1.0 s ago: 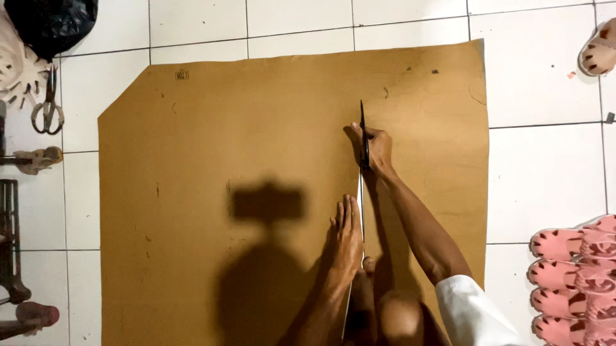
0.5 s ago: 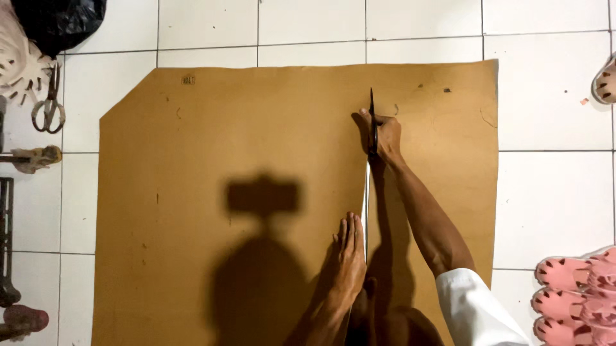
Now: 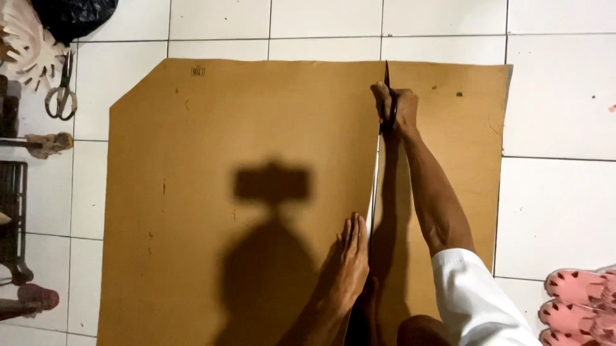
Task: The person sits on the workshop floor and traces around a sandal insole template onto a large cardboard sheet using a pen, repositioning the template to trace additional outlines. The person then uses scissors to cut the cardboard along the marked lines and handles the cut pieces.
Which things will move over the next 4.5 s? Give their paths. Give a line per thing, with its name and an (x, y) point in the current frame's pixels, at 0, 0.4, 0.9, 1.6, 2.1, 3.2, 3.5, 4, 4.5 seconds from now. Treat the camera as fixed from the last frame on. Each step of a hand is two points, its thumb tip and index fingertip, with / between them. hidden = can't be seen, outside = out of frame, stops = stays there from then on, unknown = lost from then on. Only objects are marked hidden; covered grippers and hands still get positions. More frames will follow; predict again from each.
black-handled scissors: (388, 94) (397, 147) (422, 254) stops
left hand: (355, 248)/(358, 218) (367, 247)/(361, 212) (315, 319)/(302, 287) outside outside outside outside outside outside
right hand: (377, 81)/(378, 109) (384, 135)/(388, 144) (405, 295)/(417, 277) outside outside outside outside unknown

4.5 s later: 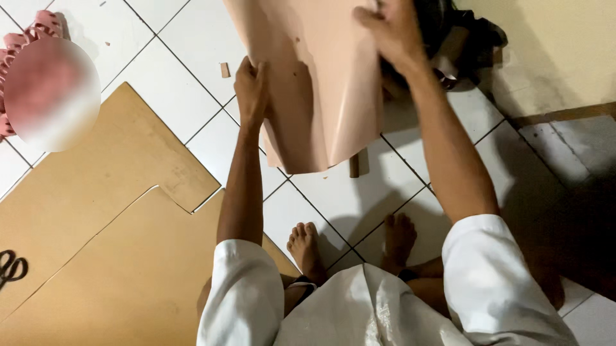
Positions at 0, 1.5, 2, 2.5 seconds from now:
folded pink and white sheets: (313, 77) (403, 55) outside outside
hammer with wooden handle: (357, 161) (357, 161) (293, 149) (297, 145)
left hand: (266, 57)/(266, 67) (334, 121)/(320, 107) (305, 140)/(294, 139) (312, 139)/(310, 141)

